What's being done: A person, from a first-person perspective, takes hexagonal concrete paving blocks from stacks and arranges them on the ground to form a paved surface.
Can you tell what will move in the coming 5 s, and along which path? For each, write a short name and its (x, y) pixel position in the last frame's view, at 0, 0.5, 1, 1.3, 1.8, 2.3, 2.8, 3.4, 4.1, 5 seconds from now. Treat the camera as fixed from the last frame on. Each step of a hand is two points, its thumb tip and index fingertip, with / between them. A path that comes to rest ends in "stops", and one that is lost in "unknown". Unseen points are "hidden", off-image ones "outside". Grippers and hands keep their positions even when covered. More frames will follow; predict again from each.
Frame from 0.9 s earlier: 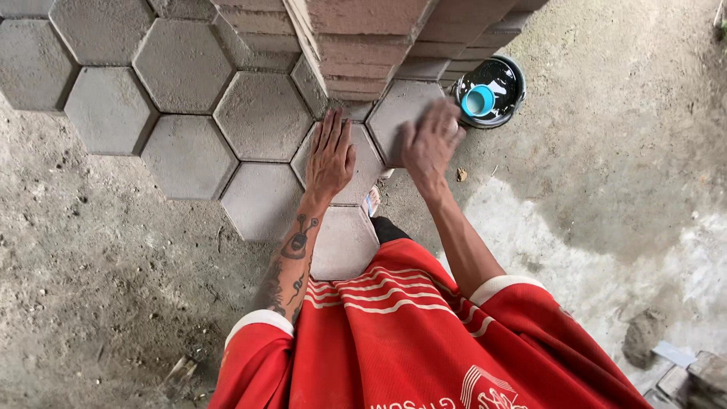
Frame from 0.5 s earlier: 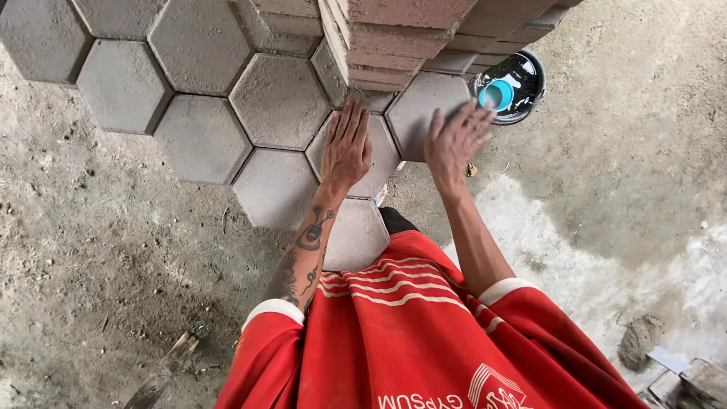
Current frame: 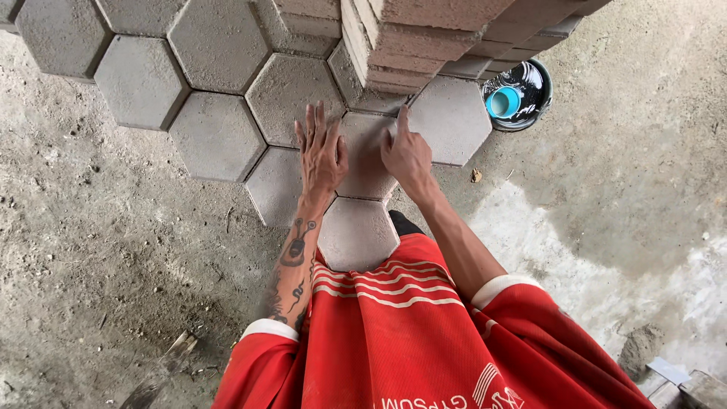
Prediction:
left hand: (338, 138)/(339, 118) (332, 140)/(329, 114) (332, 141)/(330, 113) (323, 139)/(331, 117) (248, 152)/(260, 131) (253, 157)/(266, 133) (236, 126)/(255, 113) (259, 89)/(280, 64) (245, 66)/(268, 57) (196, 32)/(216, 19)
right hand: (387, 131)/(403, 108) (370, 128)/(367, 121) (363, 144)/(370, 119) (341, 156)/(361, 127) (283, 145)/(321, 136) (291, 155)/(322, 139) (264, 157)/(302, 154) (271, 129)/(309, 149) (301, 58)/(343, 69) (277, 50)/(290, 24)

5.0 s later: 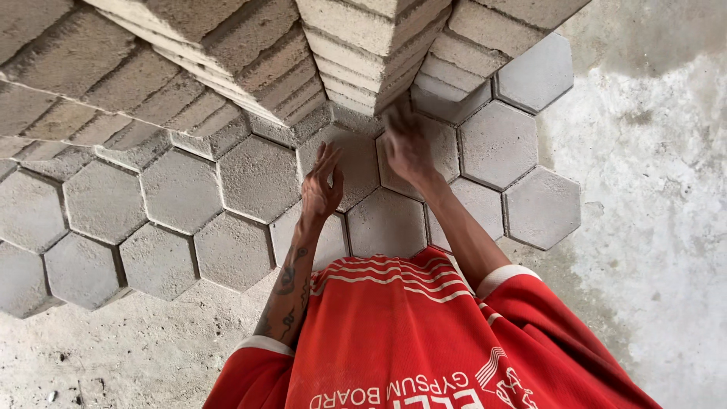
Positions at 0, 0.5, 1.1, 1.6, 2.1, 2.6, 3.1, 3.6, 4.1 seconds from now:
left hand: (338, 170)/(344, 150) (324, 180)/(325, 162) (316, 186)/(314, 166) (298, 185)/(291, 165) (347, 171)/(348, 149) (351, 165)/(350, 146) stops
right hand: (383, 134)/(379, 108) (361, 147)/(375, 126) (330, 160)/(326, 131) (346, 153)/(334, 141) (406, 124)/(395, 130) (396, 136)/(385, 140) (413, 135)/(413, 124) (414, 126)/(406, 120) (412, 124)/(397, 131)

